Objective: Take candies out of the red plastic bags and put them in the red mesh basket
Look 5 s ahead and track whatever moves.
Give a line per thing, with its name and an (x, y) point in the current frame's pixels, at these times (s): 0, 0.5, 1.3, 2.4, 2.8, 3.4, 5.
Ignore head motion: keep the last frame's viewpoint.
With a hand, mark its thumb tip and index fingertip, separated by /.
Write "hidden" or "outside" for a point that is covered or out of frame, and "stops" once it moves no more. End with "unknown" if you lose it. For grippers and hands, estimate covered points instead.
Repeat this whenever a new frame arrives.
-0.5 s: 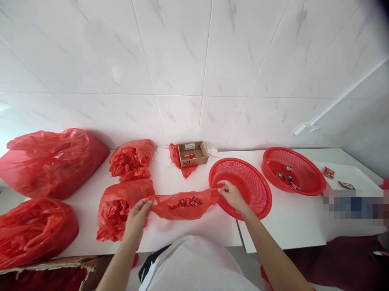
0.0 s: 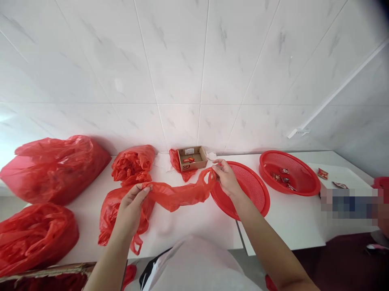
small red plastic bag: (181, 194) (181, 201) (175, 197) (179, 192) (180, 206) (179, 208) hidden
left hand: (151, 189)/(151, 190) (177, 192)/(173, 168) (186, 186)/(188, 186) (152, 190)/(160, 194) (169, 192)/(178, 198) (186, 203)/(181, 197) unknown
right hand: (212, 168)/(214, 167) (190, 173)/(188, 169) (187, 177)/(182, 176) (202, 168)/(204, 174) (178, 189)/(182, 191) (173, 187)/(176, 193) (193, 202)/(194, 206)

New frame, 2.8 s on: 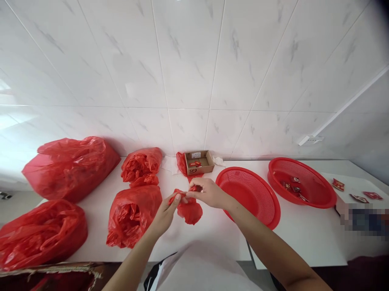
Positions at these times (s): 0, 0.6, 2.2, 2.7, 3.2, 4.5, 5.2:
small red plastic bag: hidden hidden hidden hidden hidden (194, 201) (230, 210)
left hand: (179, 195)/(187, 201) (195, 206)/(189, 199) unknown
right hand: (189, 192)/(192, 194) (184, 190)/(187, 196) (201, 205)/(201, 210) (201, 206)/(201, 211) (209, 208)/(209, 213) (221, 186)/(224, 188) (239, 186)/(237, 186)

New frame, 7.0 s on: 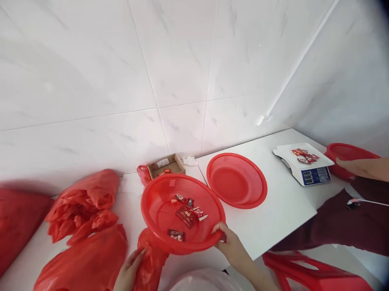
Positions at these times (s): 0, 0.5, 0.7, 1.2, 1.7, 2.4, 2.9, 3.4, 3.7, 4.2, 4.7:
small red plastic bag: (150, 260) (153, 253) (157, 246) (168, 227) (170, 256) (145, 218) (162, 250) (161, 250) (162, 241) (156, 250) (166, 248)
red mesh basket: (183, 213) (216, 190) stops
red candy packets: (190, 215) (220, 200) (220, 200) (220, 200) (220, 200) (220, 200) (218, 195) (216, 192) (219, 194) (172, 250) (185, 235)
small wrapped candies: (184, 200) (219, 181) stops
dark wrapped candy: (176, 235) (203, 203) stops
right hand: (214, 241)/(215, 237) (211, 243)/(209, 225) (182, 255)/(178, 244) (200, 206)/(200, 208) outside (183, 235)/(182, 220) (207, 197)/(205, 194) (212, 195)/(214, 188) (218, 193)/(218, 193) (169, 244)/(171, 238) (183, 230)/(183, 229)

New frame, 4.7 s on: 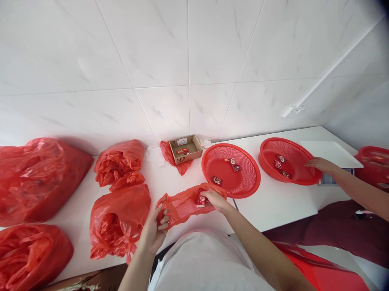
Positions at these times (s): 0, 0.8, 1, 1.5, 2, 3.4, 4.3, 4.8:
small red plastic bag: (187, 204) (190, 199) (191, 199) (192, 199) (188, 203) (187, 195) (179, 208) (177, 215)
red candy packets: (201, 200) (195, 195) (195, 195) (195, 195) (195, 195) (195, 195) (176, 206) (179, 212)
small wrapped candies: (234, 165) (235, 162) (232, 160) (229, 165) (189, 201) (197, 192) (192, 204) hidden
dark wrapped candy: (216, 180) (216, 180) (216, 180) (216, 180) (216, 180) (217, 162) hidden hidden
left hand: (162, 205)/(164, 200) (164, 203)/(163, 206) (168, 207)/(166, 209) (171, 209)/(171, 211) (172, 205)/(164, 194) (171, 195)/(159, 190) (161, 218)/(161, 210) (137, 227)/(136, 226)
right hand: (201, 195)/(200, 195) (234, 166)/(238, 161) (230, 164)/(235, 158) (228, 163)/(227, 163) (183, 196)/(180, 195) (215, 161)/(215, 162) (194, 195)/(191, 188) (210, 188)/(209, 181)

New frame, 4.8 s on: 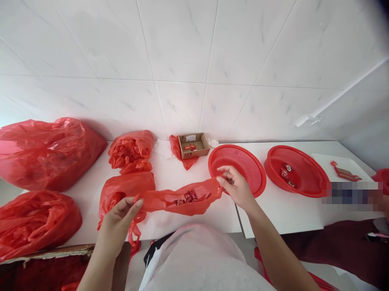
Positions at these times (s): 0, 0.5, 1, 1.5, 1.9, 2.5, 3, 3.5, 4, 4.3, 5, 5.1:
small red plastic bag: (182, 200) (179, 197) (186, 199) (182, 201) (189, 194) (193, 191) (186, 189) (195, 205) (202, 185) (197, 195) (180, 215) (181, 218)
left hand: (147, 203)/(145, 204) (163, 199)/(163, 203) (148, 198)/(150, 198) unknown
right hand: (217, 180)/(216, 174) (195, 188)/(193, 184) (215, 172)/(214, 168) (181, 184)/(177, 179) (197, 176)/(193, 172) (191, 171)/(183, 165) (194, 177)/(192, 157) (198, 168)/(199, 159) (222, 162)/(224, 144) (225, 165)/(225, 151) (186, 194)/(182, 195) (187, 202)/(185, 195)

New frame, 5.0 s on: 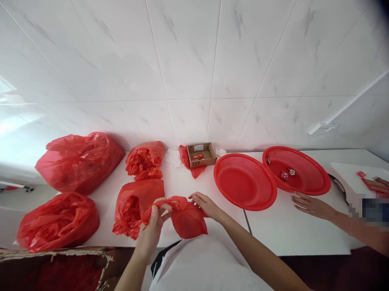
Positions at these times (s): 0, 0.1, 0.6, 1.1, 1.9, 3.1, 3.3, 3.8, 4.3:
small red plastic bag: (185, 217) (186, 219) (192, 223) (202, 229) (191, 196) hidden hidden hidden hidden
left hand: (155, 205)/(170, 208) (161, 207)/(175, 207) (181, 211)/(186, 200) (192, 231)/(196, 234) (163, 195)/(170, 195) unknown
right hand: (192, 198)/(188, 200) (193, 206)/(191, 200) (199, 211)/(194, 204) (205, 224)/(197, 220) (221, 177)/(221, 176) (209, 194)/(209, 197) (208, 195)/(207, 198) (205, 195)/(205, 198) (212, 198)/(211, 202)

